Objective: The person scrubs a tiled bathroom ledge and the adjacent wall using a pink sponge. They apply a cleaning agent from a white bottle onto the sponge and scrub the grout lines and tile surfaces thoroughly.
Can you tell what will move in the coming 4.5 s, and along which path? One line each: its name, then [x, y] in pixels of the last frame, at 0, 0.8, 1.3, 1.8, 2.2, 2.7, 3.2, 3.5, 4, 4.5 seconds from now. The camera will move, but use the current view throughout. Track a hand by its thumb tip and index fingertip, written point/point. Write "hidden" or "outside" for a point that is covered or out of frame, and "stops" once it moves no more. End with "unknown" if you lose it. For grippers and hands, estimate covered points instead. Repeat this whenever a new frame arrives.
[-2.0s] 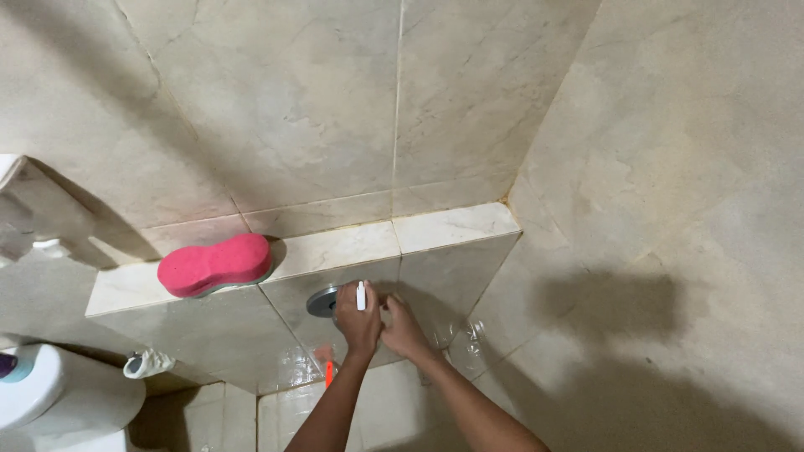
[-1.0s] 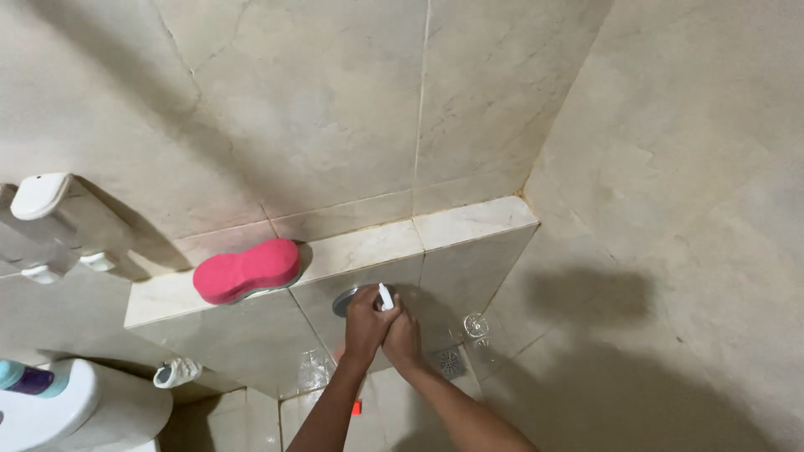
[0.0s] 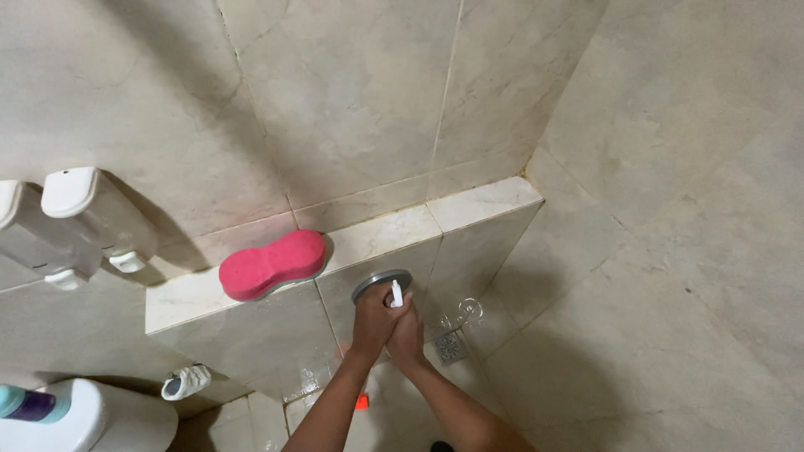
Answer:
right hand: [381, 310]/[390, 302] [387, 307]/[392, 304] [390, 308]/[394, 307] [387, 314]/[391, 313] [388, 315]/[389, 318] [384, 318]/[392, 318] [385, 315]/[387, 314] [381, 329]/[400, 294] [381, 324]/[385, 315] [381, 319]/[392, 315]

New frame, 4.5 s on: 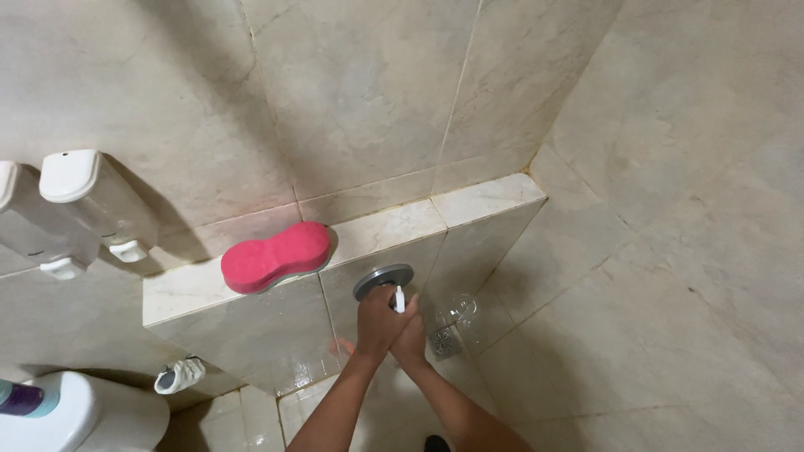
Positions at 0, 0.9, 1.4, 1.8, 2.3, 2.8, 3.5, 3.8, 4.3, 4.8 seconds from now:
pink sponge: [276, 256] [276, 256] [276, 256] [276, 256] [266, 257] [274, 250] [284, 255] [284, 249] [297, 244] [297, 249]
clear spray bottle with white nozzle: [398, 314] [401, 311] [379, 328] [214, 338] [125, 327] [177, 279] [191, 266] [192, 274] stops
left hand: [415, 300]/[399, 295] [416, 296]/[403, 286] [386, 303]/[373, 297] [220, 309]/[205, 314] [133, 290]/[113, 300] [198, 247]/[183, 249] [220, 262]/[177, 254] [269, 272]/[258, 249] [293, 261]/[280, 241] [291, 259]/[284, 251]
right hand: [379, 315]/[389, 311] [388, 301]/[392, 305] [373, 342]/[383, 295] [295, 309]/[296, 263] [236, 298]/[245, 251] [255, 286]/[256, 241] [259, 295]/[263, 252] [272, 280]/[270, 258] [289, 264]/[291, 242] [286, 259]/[294, 252]

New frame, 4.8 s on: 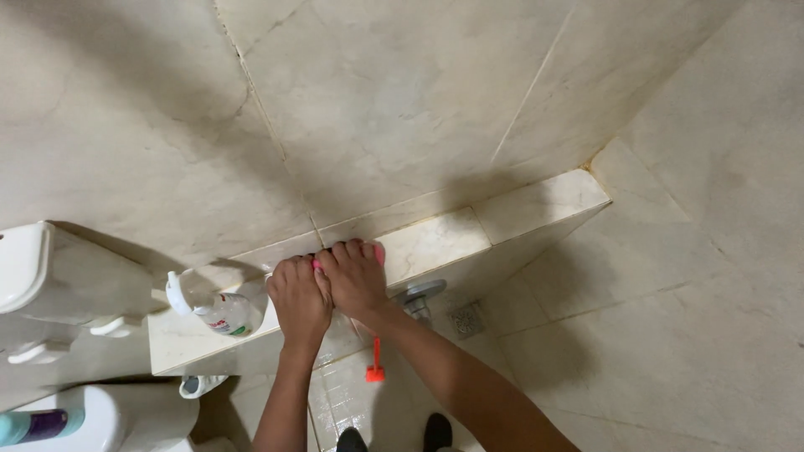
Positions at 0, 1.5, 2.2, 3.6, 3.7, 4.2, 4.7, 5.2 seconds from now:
pink sponge: [330, 269] [327, 268] [384, 254] [344, 272] [347, 269] [399, 248] [406, 238] [418, 242]
left hand: [323, 269]/[313, 259] [328, 279]/[316, 255] [385, 263]/[367, 240] [338, 275]/[325, 260] [342, 271]/[331, 258] [390, 252]/[379, 238] [393, 252]/[381, 229] [405, 270]/[394, 240]
right hand: [317, 269]/[324, 260] [330, 283]/[324, 249] [384, 267]/[382, 243] [337, 274]/[338, 259] [341, 270]/[341, 257] [391, 259]/[389, 246] [393, 252]/[392, 231] [416, 287]/[409, 247]

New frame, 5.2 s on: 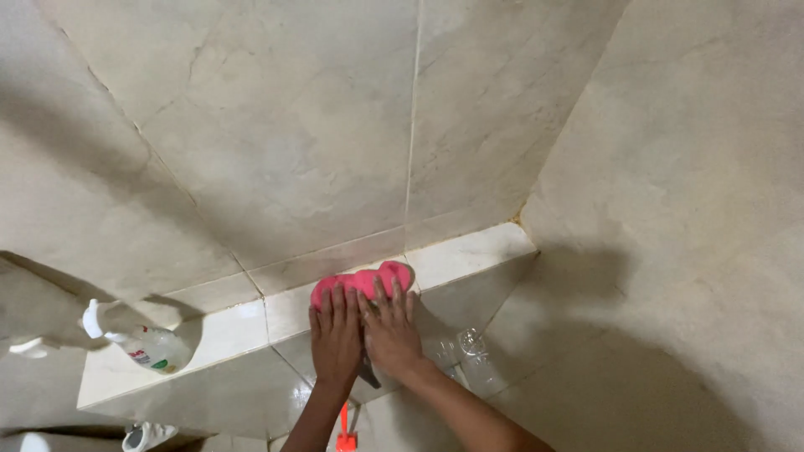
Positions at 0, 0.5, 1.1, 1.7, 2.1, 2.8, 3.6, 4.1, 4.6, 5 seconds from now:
pink sponge: [362, 285] [361, 264] [362, 275] [376, 254] [373, 263] [346, 286] [360, 274] stops
left hand: [356, 314]/[345, 284] [362, 287]/[353, 260] [362, 310]/[357, 281] [383, 282]/[370, 257] [370, 298]/[366, 271] [351, 314]/[338, 287] [364, 287]/[348, 259] [354, 278]/[348, 274] [359, 283]/[351, 278] [357, 273]/[351, 268]
right hand: [367, 330]/[361, 291] [368, 285]/[359, 258] [374, 304]/[366, 287] [389, 277]/[382, 259] [371, 287]/[372, 275] [345, 301]/[348, 278] [355, 284]/[366, 262] [357, 265]/[369, 267] [360, 259]/[372, 273] [358, 261]/[368, 255]

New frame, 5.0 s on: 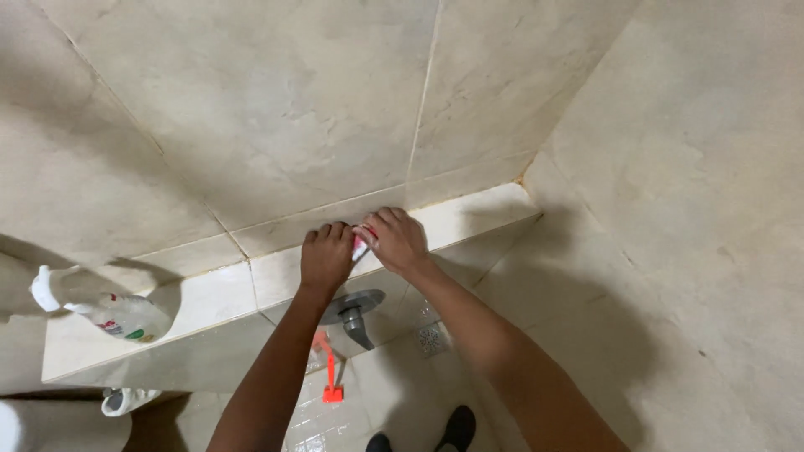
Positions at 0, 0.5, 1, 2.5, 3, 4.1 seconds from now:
pink sponge: [359, 241] [363, 237] [332, 257] [369, 240] [312, 256] [379, 236]
left hand: [355, 243]/[349, 237] [350, 250]/[345, 225] [322, 286]/[313, 256] [346, 266]/[353, 241] [299, 291]/[294, 264] [357, 264]/[363, 239]
right hand: [357, 231]/[368, 224] [366, 249]/[364, 224] [332, 278]/[327, 251] [370, 257]/[367, 235] [307, 279]/[300, 260] [373, 257]/[370, 236]

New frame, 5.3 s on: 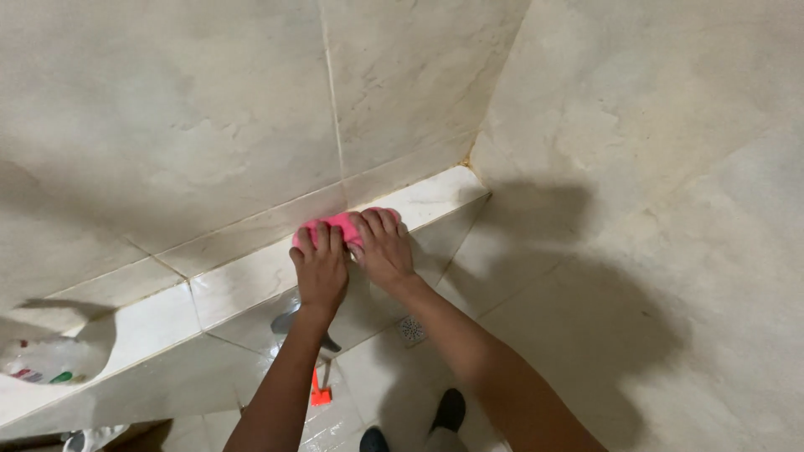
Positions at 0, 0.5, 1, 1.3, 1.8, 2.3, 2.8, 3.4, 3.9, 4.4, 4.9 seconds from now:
pink sponge: [348, 230] [371, 219] [373, 223] [376, 223] [371, 202] [350, 226] [395, 202] [431, 195] [366, 216] [376, 216] [419, 199]
left hand: [342, 247]/[331, 228] [366, 237]/[353, 205] [357, 229]/[353, 225] [360, 230]/[356, 226] [357, 216]/[353, 204] [344, 255]/[336, 222] [394, 223]/[386, 197] [422, 215]/[420, 192] [357, 243]/[352, 216] [373, 243]/[365, 216] [416, 224]/[409, 197]
right hand: [350, 248]/[352, 215] [369, 234]/[379, 202] [372, 229]/[382, 215] [373, 221]/[382, 216] [380, 208]/[375, 186] [350, 252]/[341, 218] [404, 214]/[395, 192] [435, 209]/[432, 183] [364, 238]/[361, 205] [376, 245]/[373, 214] [417, 222]/[417, 195]

